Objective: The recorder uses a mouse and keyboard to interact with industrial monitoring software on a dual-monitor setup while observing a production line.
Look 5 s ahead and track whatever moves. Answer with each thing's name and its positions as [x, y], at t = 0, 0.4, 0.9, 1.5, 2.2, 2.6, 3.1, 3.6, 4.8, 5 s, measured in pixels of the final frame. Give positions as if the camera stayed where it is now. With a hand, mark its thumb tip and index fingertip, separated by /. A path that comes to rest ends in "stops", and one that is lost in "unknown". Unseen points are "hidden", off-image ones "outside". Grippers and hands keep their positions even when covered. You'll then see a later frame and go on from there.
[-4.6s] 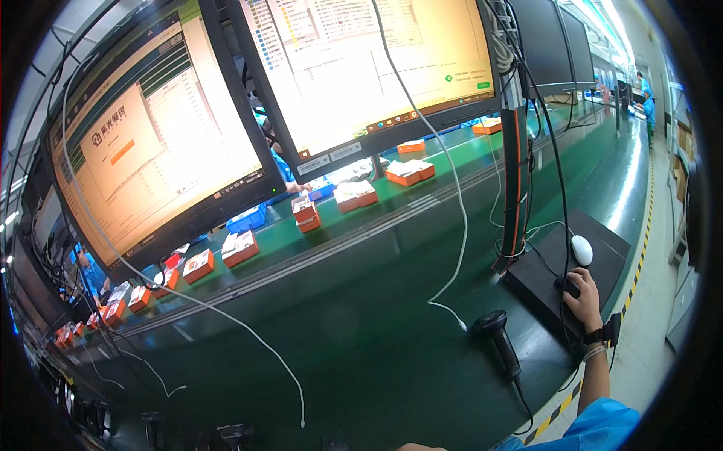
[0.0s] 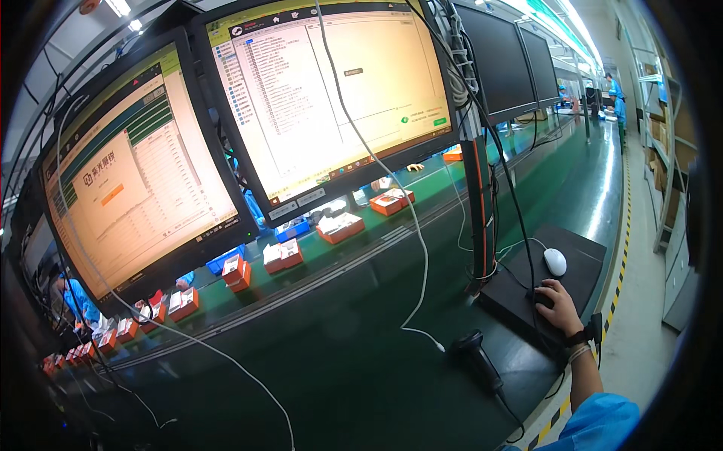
right hand: [539, 309]/[537, 291] [541, 308]/[539, 292] [544, 305]/[544, 288] [546, 304]/[546, 287] [549, 306]/[548, 293] [550, 307]/[551, 293] [549, 305]/[550, 291] [548, 302]/[548, 287] stops

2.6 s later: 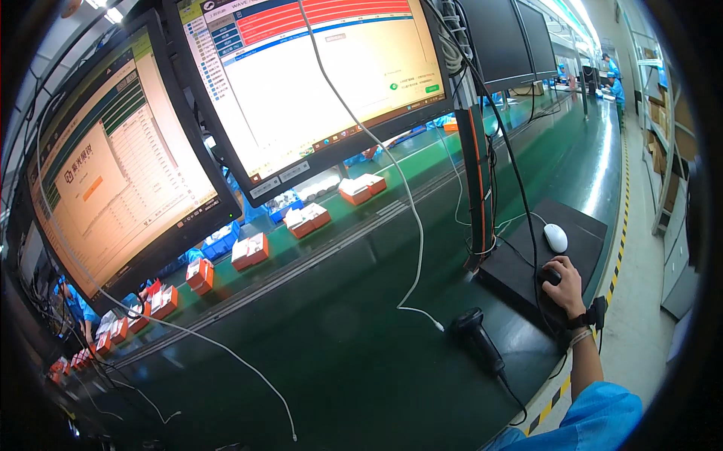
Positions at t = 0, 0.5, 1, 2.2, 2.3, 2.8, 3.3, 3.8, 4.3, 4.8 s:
right hand: [548, 285]/[549, 270] [547, 283]/[548, 268] [546, 280]/[546, 264] [548, 278]/[545, 261] [548, 277]/[545, 258] [547, 273]/[548, 251] stops

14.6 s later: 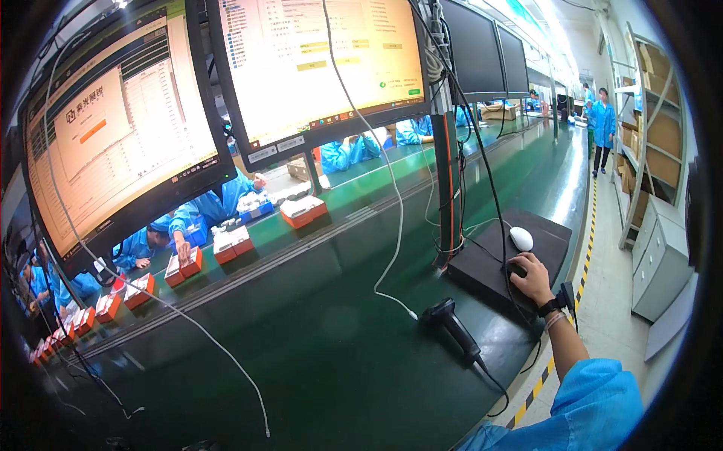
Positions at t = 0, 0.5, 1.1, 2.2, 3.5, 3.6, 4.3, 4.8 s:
left hand: outside outside outside outside outside outside outside outside/[401, 445]
right hand: [513, 276]/[513, 262] [514, 277]/[515, 263] [514, 277]/[515, 263] [510, 273]/[512, 259] [523, 235]/[524, 222] [523, 236]/[524, 224] [520, 241]/[517, 228] [519, 237]/[517, 226]

